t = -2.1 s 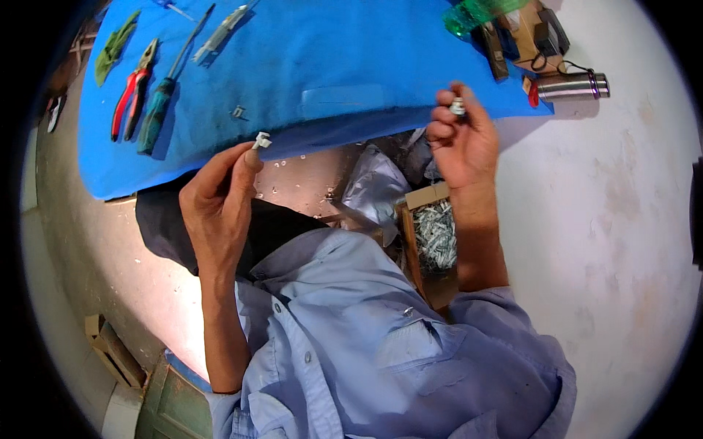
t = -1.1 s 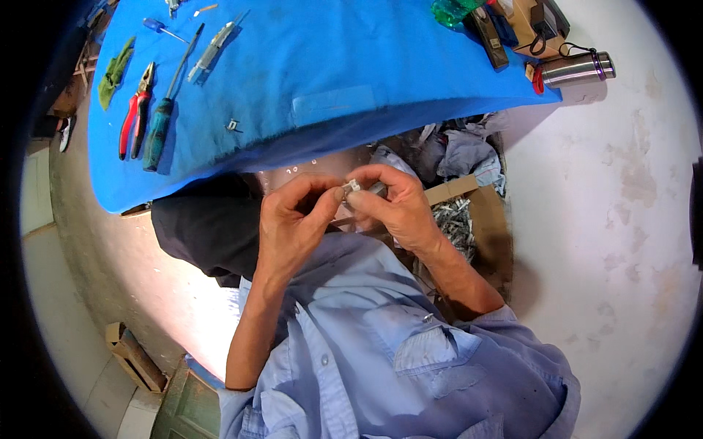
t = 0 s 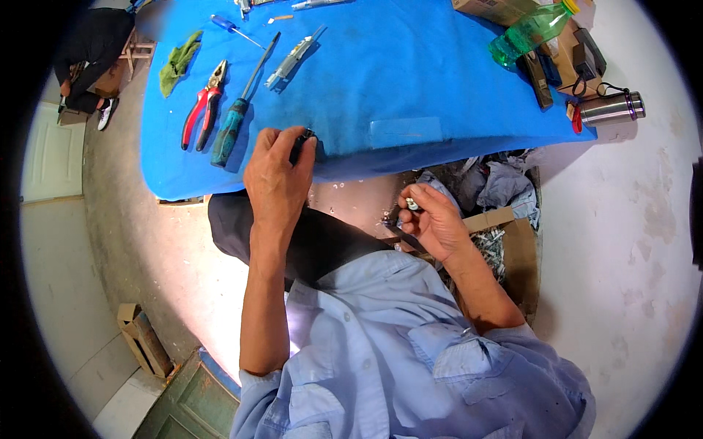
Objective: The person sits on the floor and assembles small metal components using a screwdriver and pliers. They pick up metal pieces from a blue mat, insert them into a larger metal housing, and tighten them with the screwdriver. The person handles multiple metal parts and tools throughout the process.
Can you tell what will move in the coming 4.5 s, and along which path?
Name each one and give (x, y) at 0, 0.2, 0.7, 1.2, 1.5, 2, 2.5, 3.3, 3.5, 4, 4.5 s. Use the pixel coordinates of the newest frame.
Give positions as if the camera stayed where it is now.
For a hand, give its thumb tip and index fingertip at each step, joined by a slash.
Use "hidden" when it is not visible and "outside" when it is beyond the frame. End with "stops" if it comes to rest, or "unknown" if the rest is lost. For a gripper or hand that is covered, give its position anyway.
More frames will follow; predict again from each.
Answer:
small rectangular metal housing: (413, 204) (393, 194) (327, 200) (247, 220) (226, 238) (210, 249) (214, 252) hidden hidden hidden hidden
small metal clip: (309, 135) (311, 148) (314, 202) hidden hidden hidden hidden hidden hidden hidden hidden
left hand: (311, 142)/(298, 128) (314, 157)/(309, 146) (314, 213)/(306, 193) (249, 230)/(231, 221) (220, 243)/(209, 237) (196, 254)/(201, 246) (200, 261)/(203, 255) (162, 199)/(165, 198) (185, 222)/(191, 221) (246, 275)/(256, 274) (182, 252)/(191, 249)
right hand: (417, 187)/(406, 192) (405, 175)/(385, 181) (333, 176)/(311, 179) (248, 201)/(234, 201) (228, 219)/(214, 220) (222, 244)/(216, 237) (231, 232)/(225, 226) (346, 108)/(341, 102) (343, 107)/(340, 100) (344, 107)/(341, 101) (321, 113)/(316, 111)

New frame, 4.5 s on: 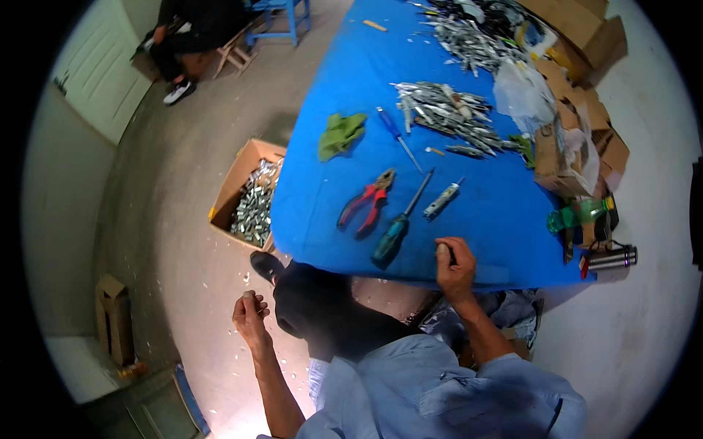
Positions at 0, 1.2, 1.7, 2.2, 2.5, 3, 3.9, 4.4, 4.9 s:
left hand: (248, 293)/(255, 293) (381, 245)/(374, 227) (380, 246)/(374, 230) (377, 247)/(370, 230) (371, 251)/(365, 234) (368, 252)/(360, 235) (369, 251)/(359, 235) (369, 250)/(361, 233) (382, 248)/(375, 228)
right hand: (442, 244)/(439, 241) (429, 254)/(426, 249) (461, 213)/(457, 209) (478, 163)/(480, 154) (468, 163)/(471, 150) (467, 167)/(468, 158) stops

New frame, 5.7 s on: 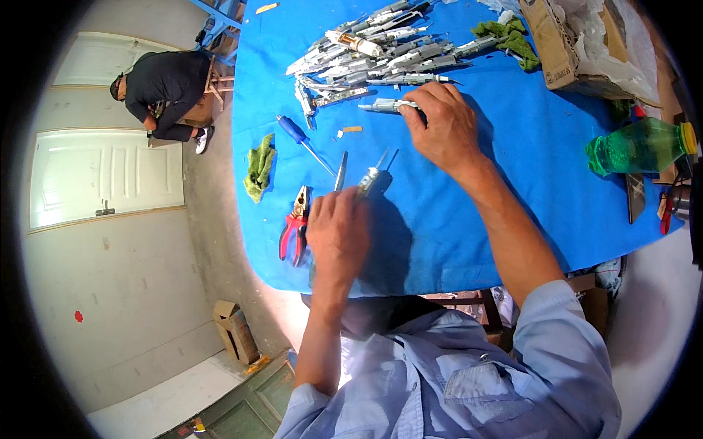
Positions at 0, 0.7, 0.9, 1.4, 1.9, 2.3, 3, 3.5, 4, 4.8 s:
teal-handled screwdriver: (338, 187) (338, 187) (338, 187) (330, 236) (329, 248) (329, 247) (323, 258) (340, 248) (337, 250) (329, 247)
long silver metal latch assembly: (367, 183) (328, 138) stops
long silver metal latch assembly with sleeve: (393, 106) (396, 108) (389, 113) (370, 154) (368, 161) (370, 160) (367, 166) (366, 170) stops
left hand: (360, 202)/(353, 188) (316, 169)/(305, 156) (322, 226)/(308, 213) (328, 271)/(314, 256) (327, 282)/(314, 269) (328, 280)/(315, 267) (324, 288)/(316, 275) (337, 283)/(331, 269) (336, 283)/(329, 271) (327, 281)/(313, 258)
right hand: (406, 108)/(410, 103) (406, 107)/(412, 107) (401, 111)/(407, 111) (383, 146)/(388, 144) (385, 151)/(386, 146) (385, 162)/(383, 148) (380, 171)/(376, 159) (374, 177)/(372, 164) stops

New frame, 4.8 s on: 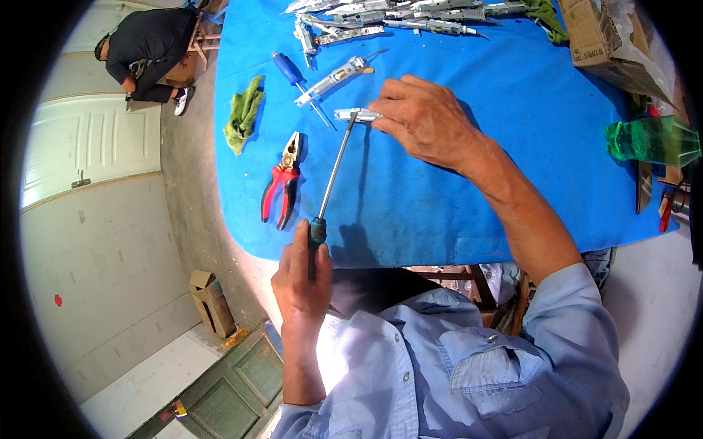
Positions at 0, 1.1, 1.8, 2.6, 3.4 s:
left hand: (318, 247)/(303, 219) (323, 243)/(319, 225) (326, 249)/(311, 223) (312, 241)/(299, 217) (307, 234)/(310, 223)

